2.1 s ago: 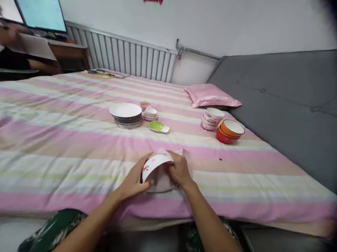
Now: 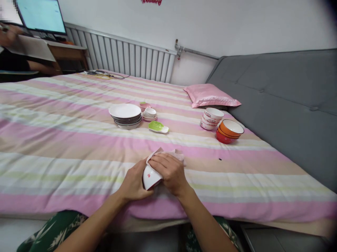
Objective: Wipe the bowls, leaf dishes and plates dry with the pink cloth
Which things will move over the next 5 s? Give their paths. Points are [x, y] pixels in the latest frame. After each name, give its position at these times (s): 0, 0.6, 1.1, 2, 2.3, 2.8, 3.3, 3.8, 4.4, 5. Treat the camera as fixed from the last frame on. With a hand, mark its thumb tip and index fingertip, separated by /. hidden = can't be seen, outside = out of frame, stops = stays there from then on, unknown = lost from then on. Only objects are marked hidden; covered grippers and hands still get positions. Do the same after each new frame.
white bowl with red flower pattern: [152, 175] [157, 169] [155, 172] [154, 174] [156, 169] [157, 167] [157, 166] [158, 167] [152, 169] [152, 167]
pink cloth: [168, 160] [169, 168] [167, 166] [167, 163] [167, 174] [166, 174] [165, 175] [167, 176] [167, 162] [160, 176]
left hand: [151, 185]/[154, 162] [150, 185]/[154, 157] [150, 185]/[154, 157] [152, 184]/[156, 162] [150, 184]/[154, 157] [151, 183]/[154, 157] [151, 182]/[154, 157] [154, 184]/[154, 158] [157, 179]/[153, 155] [149, 175]/[151, 155]
right hand: [154, 165]/[147, 163] [165, 160]/[157, 152] [161, 161]/[153, 156] [156, 163]/[148, 161] [164, 160]/[155, 155] [167, 160]/[158, 152] [167, 160]/[159, 153] [166, 158]/[160, 152] [160, 162]/[152, 154] [159, 161]/[154, 153]

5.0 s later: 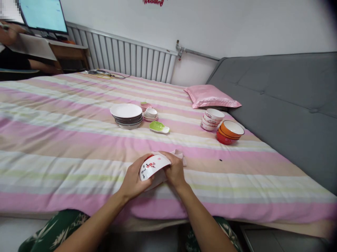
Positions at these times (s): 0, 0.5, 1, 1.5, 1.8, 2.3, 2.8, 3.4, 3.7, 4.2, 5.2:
white bowl with red flower pattern: [154, 167] [154, 165] [156, 167] [154, 171] [152, 172] [155, 168] [155, 165] [154, 162] [154, 162] [151, 162] [143, 155]
pink cloth: [162, 176] [161, 176] [166, 174] [168, 164] [168, 159] [168, 171] [164, 174] [161, 173] [161, 172] [164, 168] [169, 161]
left hand: [150, 175]/[153, 155] [151, 173]/[152, 155] [155, 178]/[154, 154] [156, 180]/[155, 155] [155, 178]/[155, 155] [155, 177]/[153, 157] [155, 175]/[152, 155] [151, 174]/[150, 155] [151, 172]/[149, 154] [149, 165]/[143, 149] [146, 160]/[133, 147]
right hand: [161, 161]/[156, 153] [161, 160]/[157, 153] [166, 160]/[158, 152] [161, 164]/[154, 157] [157, 164]/[149, 159] [161, 162]/[155, 154] [164, 159]/[159, 151] [164, 162]/[159, 151] [165, 163]/[160, 152] [165, 160]/[161, 156] [179, 145]/[167, 148]

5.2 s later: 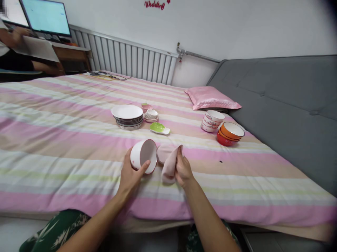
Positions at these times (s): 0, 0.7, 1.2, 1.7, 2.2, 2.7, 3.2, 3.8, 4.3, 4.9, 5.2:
white bowl with red flower pattern: [144, 156] [156, 160] [156, 159] [157, 158] [155, 156] [156, 157] [155, 156] [157, 156] [158, 157] [164, 156] [166, 157]
pink cloth: [170, 162] [167, 175] [167, 172] [168, 175] [160, 177] [160, 178] [159, 180] [159, 178] [159, 179] [163, 178] [166, 178]
left hand: [147, 161]/[134, 147] [157, 176]/[150, 151] [154, 172]/[149, 150] [155, 174]/[150, 152] [151, 174]/[147, 151] [149, 175]/[149, 153] [153, 172]/[144, 150] [148, 176]/[148, 153] [148, 174]/[148, 152] [153, 175]/[157, 160] [154, 178]/[160, 164]
right hand: [179, 146]/[167, 149] [165, 152]/[157, 153] [172, 149]/[161, 152] [176, 151]/[161, 149] [169, 156]/[159, 151] [157, 162]/[156, 155] [157, 168]/[160, 156] [157, 159]/[167, 159] [152, 171]/[154, 162] [162, 163]/[163, 154] [165, 162]/[164, 154]

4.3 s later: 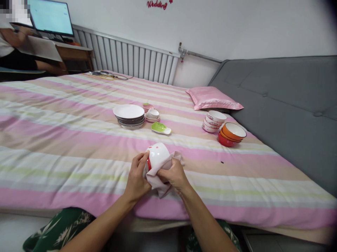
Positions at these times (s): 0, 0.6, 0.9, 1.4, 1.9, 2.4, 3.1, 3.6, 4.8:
white bowl with red flower pattern: [159, 156] [166, 155] [168, 156] [165, 156] [161, 154] [159, 154] [157, 153] [155, 153] hidden
pink cloth: [161, 178] [165, 177] [168, 177] [165, 177] [165, 179] [164, 179] [164, 179] [163, 178] [165, 168]
left hand: [150, 174]/[150, 152] [154, 175]/[159, 160] [155, 177]/[161, 164] [154, 173]/[156, 157] [153, 168]/[150, 152] [152, 166]/[148, 151] [151, 164]/[145, 150] [150, 163]/[142, 150] unknown
right hand: [154, 171]/[155, 161] [163, 162]/[164, 154] [166, 161]/[166, 154] [162, 164]/[162, 154] [157, 166]/[158, 155] [155, 165]/[157, 155] [153, 168]/[156, 156] [150, 169]/[158, 156] [158, 168]/[153, 158]

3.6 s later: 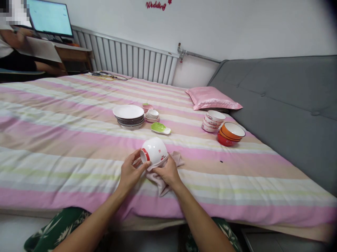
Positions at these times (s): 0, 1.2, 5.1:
pink cloth: [163, 177] [165, 168] hidden
right hand: [149, 169]/[158, 155] [158, 168]/[153, 158] unknown

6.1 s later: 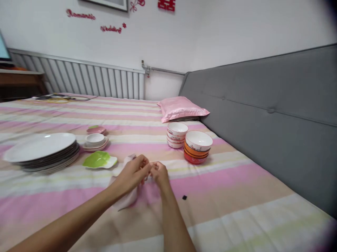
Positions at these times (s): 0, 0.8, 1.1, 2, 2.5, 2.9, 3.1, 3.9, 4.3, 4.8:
pink cloth: hidden [125, 189] [125, 190] [128, 188] [125, 182] [123, 177] [115, 178] [119, 181] [120, 180] [113, 182]
green and white leaf dish: [100, 161] [102, 167] [103, 166] [102, 176] [103, 179] [105, 181] [107, 183] [103, 178] [104, 176] [108, 168]
left hand: [154, 162]/[149, 167] [91, 167]/[87, 168] [90, 163]/[89, 164] [90, 164]/[92, 164] [92, 163]/[95, 163] [96, 162]/[99, 164] [98, 162]/[102, 165] [91, 161]/[96, 163] [93, 161]/[97, 163] [93, 162]/[102, 160]

